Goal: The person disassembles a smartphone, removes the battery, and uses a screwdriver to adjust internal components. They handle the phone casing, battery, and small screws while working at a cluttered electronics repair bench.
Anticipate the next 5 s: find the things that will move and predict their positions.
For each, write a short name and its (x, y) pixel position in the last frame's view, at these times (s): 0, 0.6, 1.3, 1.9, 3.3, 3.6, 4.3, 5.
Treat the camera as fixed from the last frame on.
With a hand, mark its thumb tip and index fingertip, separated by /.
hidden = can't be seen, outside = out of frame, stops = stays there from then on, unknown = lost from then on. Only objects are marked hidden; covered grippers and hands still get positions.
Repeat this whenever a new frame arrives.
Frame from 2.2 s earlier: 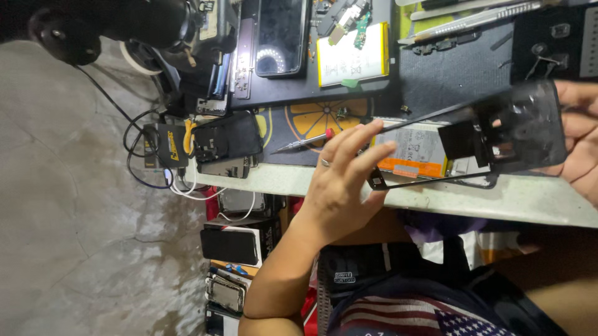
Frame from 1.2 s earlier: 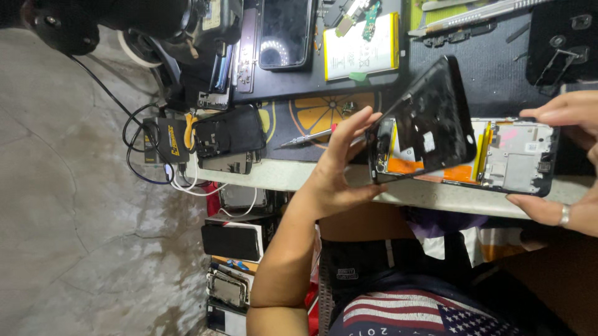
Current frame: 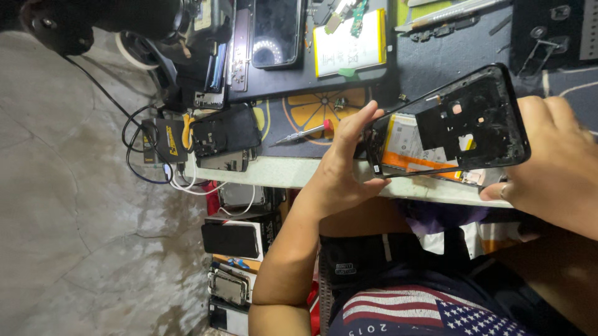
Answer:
black phone midframe: (447, 126) (459, 71) outside outside outside outside outside outside
smartphone body with orange-taped battery: (444, 151) (469, 154) outside outside outside outside outside outside
left hand: (386, 184)/(371, 106) (397, 149)/(371, 79) (383, 18)/outside (387, 42)/outside (241, 31)/(282, 1) (259, 28)/(294, 6) (257, 29)/(302, 10) (387, 86)/(318, 23)
right hand: (484, 194)/(482, 139) (514, 152)/(505, 125) outside outside outside outside outside outside

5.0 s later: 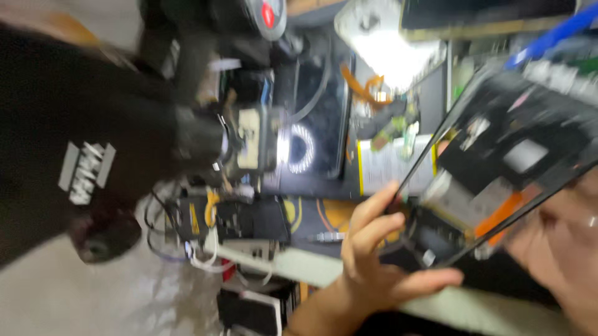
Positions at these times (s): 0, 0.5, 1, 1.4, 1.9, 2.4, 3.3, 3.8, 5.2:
black phone midframe: (495, 168) (499, 169) (522, 160) (530, 160) (536, 159) (533, 156) (460, 202) (455, 213) (452, 223)
smartphone body with orange-taped battery: (505, 168) (501, 167) (513, 163) (527, 163) (533, 162) (531, 159) (460, 204) (455, 216) (452, 225)
left hand: (459, 280)/(392, 217) (483, 277)/(400, 229) (490, 266)/(407, 214) (490, 265)/(412, 210) (491, 263)/(414, 208) (492, 259)/(417, 207) (395, 209)/(372, 173) (393, 151)/(397, 136) (393, 164)/(402, 161)
right hand: (524, 187)/(498, 133) (540, 160)/(482, 132) (531, 187)/(555, 127) outside/(506, 118) outside/(505, 114) (537, 194)/(530, 114) (473, 219)/(447, 164) (476, 218)/(442, 179) (471, 214)/(452, 178)

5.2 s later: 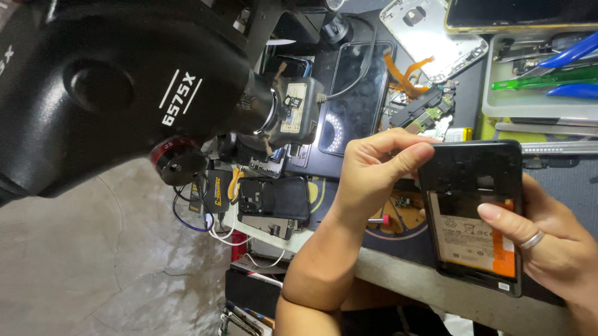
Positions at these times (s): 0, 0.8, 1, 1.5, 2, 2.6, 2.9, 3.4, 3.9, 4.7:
black phone midframe: (472, 215) (475, 222) (483, 220) (483, 223) (503, 218) (525, 202) (534, 180) (513, 155) (497, 137) (499, 137)
smartphone body with orange-taped battery: (472, 217) (475, 224) (483, 222) (483, 225) (503, 220) (523, 205) (531, 181) (513, 157) (497, 139) (499, 139)
left hand: (425, 150)/(433, 149) (438, 169)/(437, 166) (446, 174)/(445, 170) (450, 175)/(449, 171) (455, 172)/(464, 164) (479, 185)/(479, 177) (474, 182)/(464, 196) (457, 167)/(452, 172) (444, 156)/(444, 161) (443, 159)/(443, 163)
right hand: (489, 212)/(474, 178) (492, 217)/(485, 186) (520, 202)/(496, 183) (527, 189)/(509, 190) (572, 148)/(531, 142) outside/(575, 121) outside/(568, 122) (566, 155)/(540, 161) (540, 162)/(511, 156) (537, 165)/(512, 161)

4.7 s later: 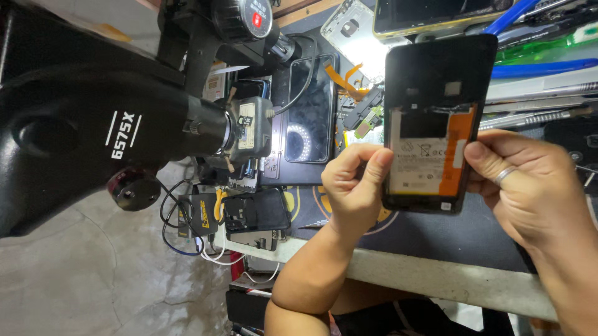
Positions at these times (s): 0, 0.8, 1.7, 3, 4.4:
black phone midframe: (435, 126) (440, 186) (427, 206) (433, 217) (451, 158)
smartphone body with orange-taped battery: (435, 128) (437, 188) (427, 206) (433, 217) (451, 158)
left hand: (387, 154)/(389, 158) (386, 165)/(391, 172) (394, 180)/(397, 162) (399, 199)/(399, 176) (408, 193)/(401, 173)
right hand: (475, 147)/(456, 146) (452, 201)/(442, 196) (424, 201)/(422, 180) (447, 190)/(444, 171) (522, 129)/(506, 123)

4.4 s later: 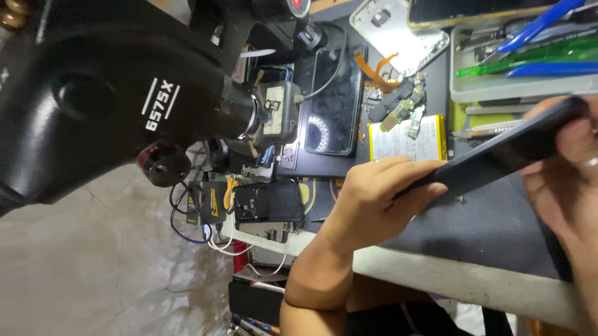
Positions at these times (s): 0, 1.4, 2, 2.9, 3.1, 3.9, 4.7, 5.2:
black phone midframe: (491, 157) (473, 143) (447, 183) (464, 182) (473, 184) (470, 213) (592, 188) outside
smartphone body with orange-taped battery: (491, 157) (473, 143) (447, 183) (464, 182) (473, 184) (470, 213) (592, 188) outside
left hand: (442, 190)/(437, 168) (393, 145)/(384, 115) (383, 128)/(386, 99) (397, 144)/(397, 120) (434, 182)/(419, 118) (443, 193)/(417, 121) (460, 155)/(464, 153) (596, 243)/outside
right hand: (571, 131)/(552, 124) (543, 142)/(541, 138) (460, 213)/(476, 186) (486, 176)/(477, 130) (480, 158)/(455, 137) (472, 178)/(434, 146) outside/(495, 120) outside

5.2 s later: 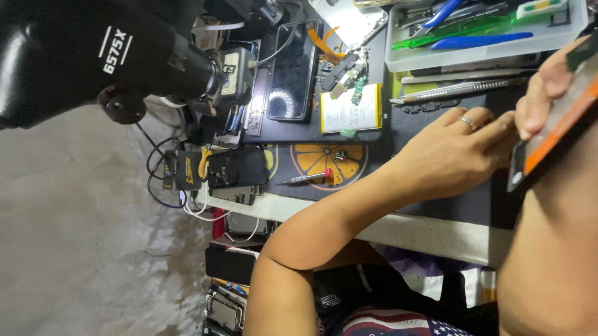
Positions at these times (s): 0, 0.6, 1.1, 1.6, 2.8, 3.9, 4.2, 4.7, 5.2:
black phone midframe: (561, 117) (411, 122) (407, 120) (408, 104) (409, 124) (425, 125) stops
smartphone body with orange-taped battery: (561, 117) (411, 122) (407, 120) (408, 104) (409, 124) (425, 125) stops
small SIM card tray: hidden (345, 61) (331, 54) (338, 63) (345, 71) (331, 68) (340, 73) (343, 69) (330, 59)
left hand: (496, 160)/(509, 139) (335, 71)/(334, 59) (326, 69)/(323, 47) (337, 74)/(332, 73) (343, 75)/(335, 70) (327, 67)/(330, 48) (325, 68)/(330, 61) (325, 70)/(326, 72) (336, 71)/(324, 60)
right hand: (589, 74)/(556, 85) (416, 81)/(400, 81) (411, 83)/(404, 80) (415, 74)/(413, 64) (419, 92)/(416, 74) (419, 92)/(406, 90) (418, 89)/(404, 89) stops

